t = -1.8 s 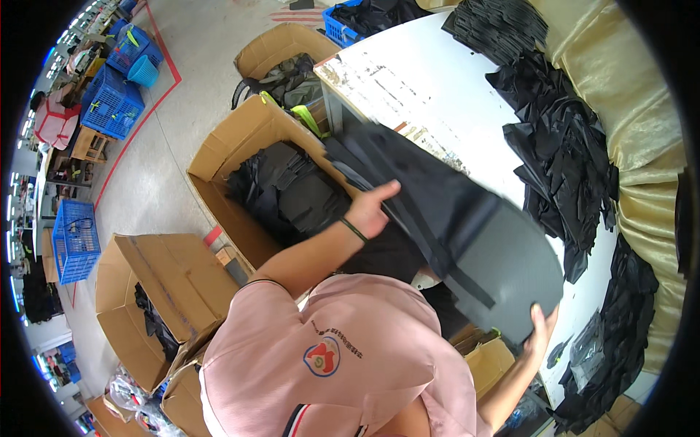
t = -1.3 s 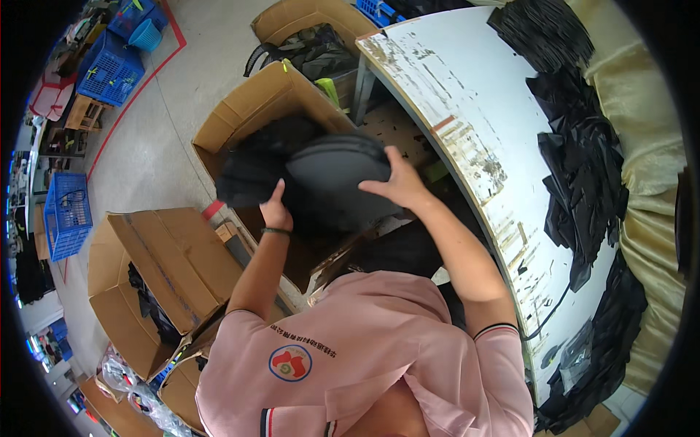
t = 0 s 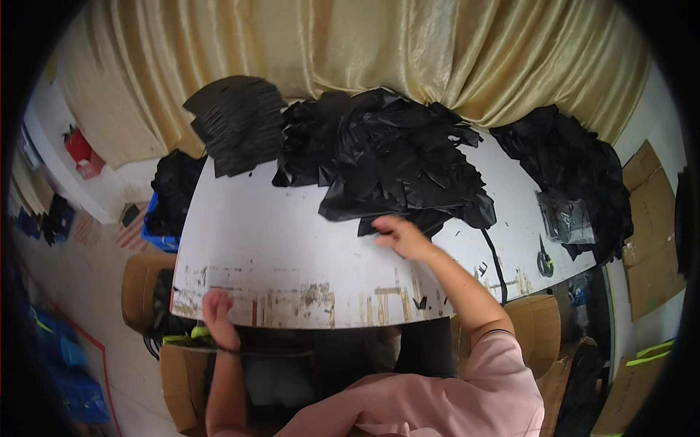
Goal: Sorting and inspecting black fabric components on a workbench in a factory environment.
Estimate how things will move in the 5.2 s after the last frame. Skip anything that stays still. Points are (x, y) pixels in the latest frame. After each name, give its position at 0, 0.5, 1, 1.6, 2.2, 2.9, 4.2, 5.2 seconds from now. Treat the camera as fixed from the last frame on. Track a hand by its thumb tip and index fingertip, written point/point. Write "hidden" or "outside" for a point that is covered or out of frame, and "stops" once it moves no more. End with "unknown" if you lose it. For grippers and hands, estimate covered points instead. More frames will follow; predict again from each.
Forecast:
heap of black fabric pieces: (388, 158) (394, 171) (395, 172) (407, 174) (405, 172) (396, 176) stops
stack of grey foam pads: (237, 123) (237, 123) (237, 123) (237, 123) (237, 123) (229, 133) (244, 193) (244, 193)
black fabric panel with strap: hidden hidden hidden hidden hidden hidden (412, 220) (505, 252)
left hand: (224, 300)/(219, 292) (348, 137)/(326, 102) (344, 140)/(334, 129) (415, 207)/(431, 192) (274, 162)/(278, 164) (233, 179)/(239, 178) (379, 229)/(378, 211) (462, 265)/(474, 242)
right hand: (376, 244)/(375, 226) (421, 206)/(435, 184) (411, 207)/(423, 185) (412, 211)/(414, 199) (405, 220)/(409, 203) (399, 226)/(405, 209) (432, 265)/(435, 248) (557, 202)/(553, 195)

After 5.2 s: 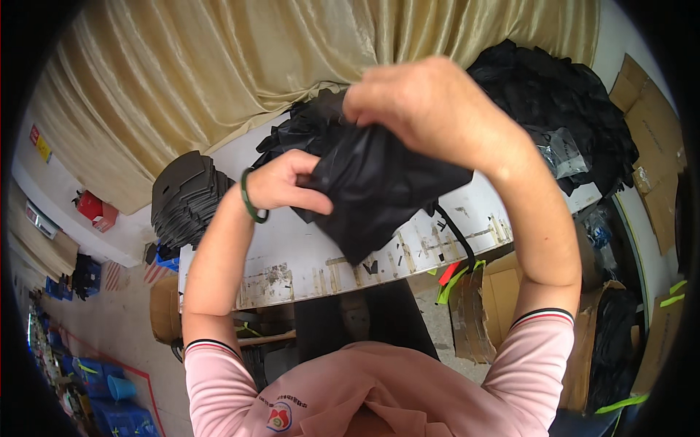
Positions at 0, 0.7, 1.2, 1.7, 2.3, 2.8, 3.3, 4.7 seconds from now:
black fabric panel with strap: (372, 191) (342, 239) (323, 237) (329, 254) (314, 263) (312, 266) (320, 258) (313, 265)
grey foam pad: hidden hidden hidden (177, 178) (177, 178) (173, 179) (159, 162) (374, 253)
left hand: (324, 215)/(342, 191) (291, 265)/(331, 245) (244, 276)/(245, 268) (261, 296)/(260, 288) (291, 297)/(285, 280) (177, 207)/(165, 197) (153, 192)/(150, 183) (210, 296)/(207, 293)
right hand: (379, 117)/(367, 113) (329, 188)/(327, 178) (390, 147)/(388, 143) (420, 261)/(415, 259) (340, 275)/(331, 251) (285, 266)/(283, 268) (293, 269)/(296, 270) (405, 257)/(409, 243)

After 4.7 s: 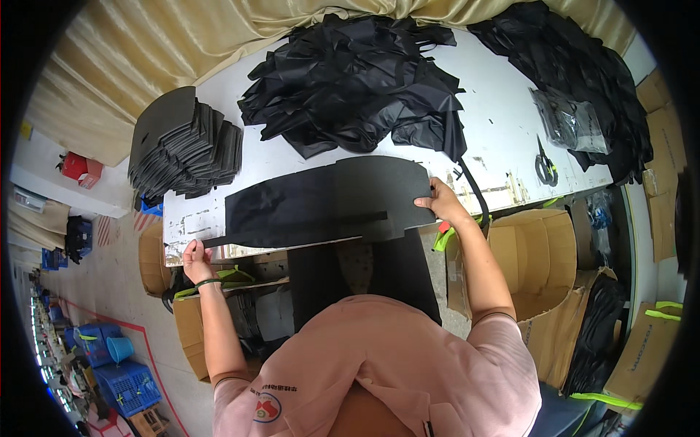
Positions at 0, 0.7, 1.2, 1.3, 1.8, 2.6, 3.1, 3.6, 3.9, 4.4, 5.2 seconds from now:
black fabric panel with strap: hidden hidden hidden hidden hidden (344, 99) (365, 26) (358, 20) outside (319, 97) (319, 205)
left hand: (199, 242)/(195, 240) (358, 218)/(368, 211) (364, 220)/(367, 213) (367, 222)/(369, 215) (377, 263)/(386, 263) (361, 227)/(356, 191) (337, 92)/(322, 69) (337, 45)/(321, 20) (336, 31)/(342, 18) (235, 177)/(228, 171) (265, 254)/(264, 239)
right hand: (415, 203)/(420, 189) (411, 205)/(414, 192) (409, 204)/(420, 183) (410, 204)/(420, 185) (413, 205)/(426, 186) (372, 72)/(364, 68) outside outside unknown

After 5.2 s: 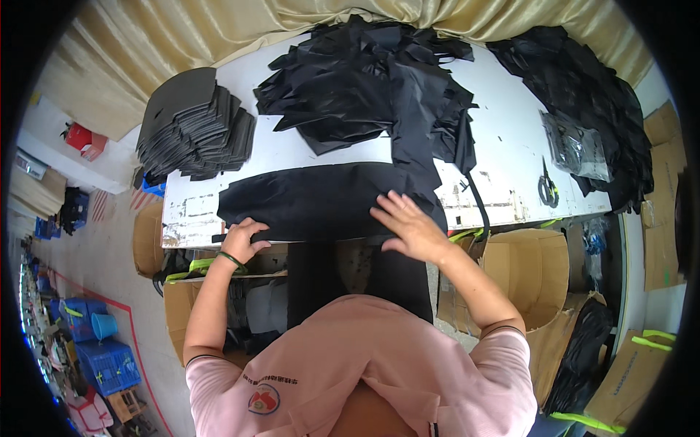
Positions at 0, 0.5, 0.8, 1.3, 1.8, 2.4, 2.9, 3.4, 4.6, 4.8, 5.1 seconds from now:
black fabric panel with strap: (326, 202) (319, 205) (316, 207) (319, 207) (307, 204) (316, 205) (362, 197) (335, 228) (313, 203) stops
grey foam pad: (179, 95) (179, 95) (179, 95) (179, 95) (179, 95) (209, 82) (313, 152) (305, 160) (383, 202) stops
left hand: (265, 246)/(265, 230) (207, 219)/(210, 207) (226, 228)/(229, 214) (205, 218)/(207, 209) (193, 159)/(169, 125) (188, 144)/(181, 120) (265, 197)/(267, 167) (254, 205)/(277, 173) (352, 242)/(372, 242) (362, 223)/(369, 217) (367, 222)/(372, 216)
right hand: (389, 245)/(382, 211) (378, 234)/(371, 207) (341, 218)/(334, 186) (352, 247)/(344, 206) (270, 198)/(262, 196) (273, 183)/(275, 180) (292, 185)/(291, 179) (327, 223)/(304, 184) (422, 208)/(423, 202) stops

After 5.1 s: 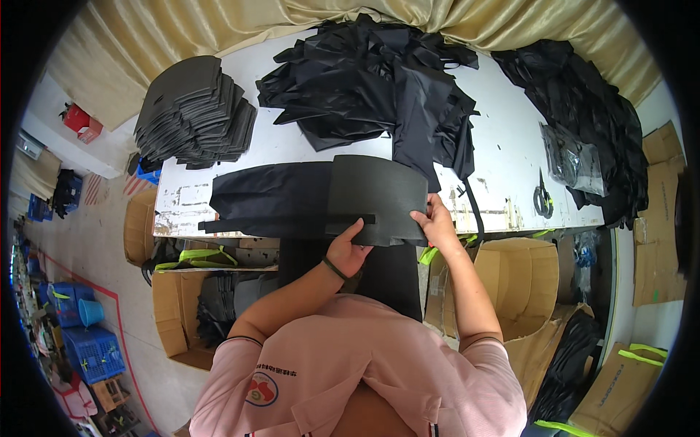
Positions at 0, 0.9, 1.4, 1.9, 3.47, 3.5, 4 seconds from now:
black fabric panel with strap: (415, 129) (429, 99) (362, 200) (363, 204) (331, 155) (333, 156) (321, 197)
left hand: (361, 220)/(366, 214) (356, 222)/(360, 195) (354, 183)/(358, 166) (344, 190)/(358, 165) (202, 191)/(208, 178) (206, 199)/(212, 186) (245, 226)/(236, 196)
right hand: (412, 213)/(419, 202) (399, 128)/(409, 123) (316, 285)/(311, 273) (388, 165)/(382, 156) (450, 168)/(444, 167) (444, 184)/(437, 183) (415, 226)/(412, 208)

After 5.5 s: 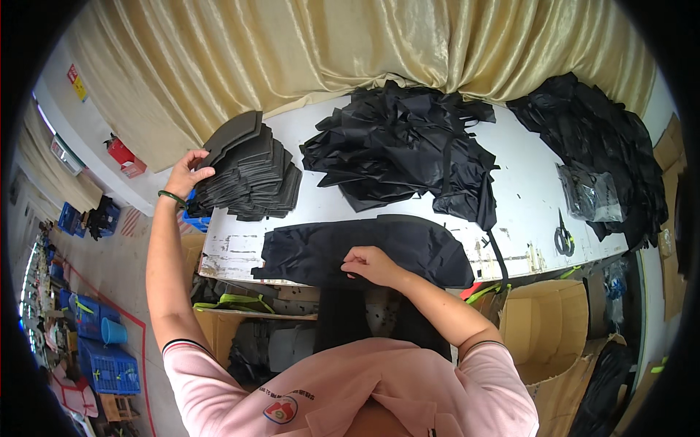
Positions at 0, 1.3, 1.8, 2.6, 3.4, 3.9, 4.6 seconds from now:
black fabric panel with strap: (366, 251) (289, 256) (351, 252) stops
grey foam pad: (227, 137) (365, 221) (415, 254) stops
black fabric panel with strap: hidden hidden hidden (463, 194) (463, 194) (463, 188) (451, 236)
left hand: (214, 173)/(209, 158) (273, 236)/(266, 216) (246, 261)/(235, 258) (401, 272)/(403, 272) (409, 309)/(417, 277) (402, 256)/(398, 225) (408, 232)/(408, 224)
right hand: (344, 268)/(347, 269) (411, 239)/(409, 223) (448, 261)/(451, 252) (445, 260)/(454, 245) (456, 240)/(465, 230) (451, 186)/(455, 180) (419, 281)/(418, 274)

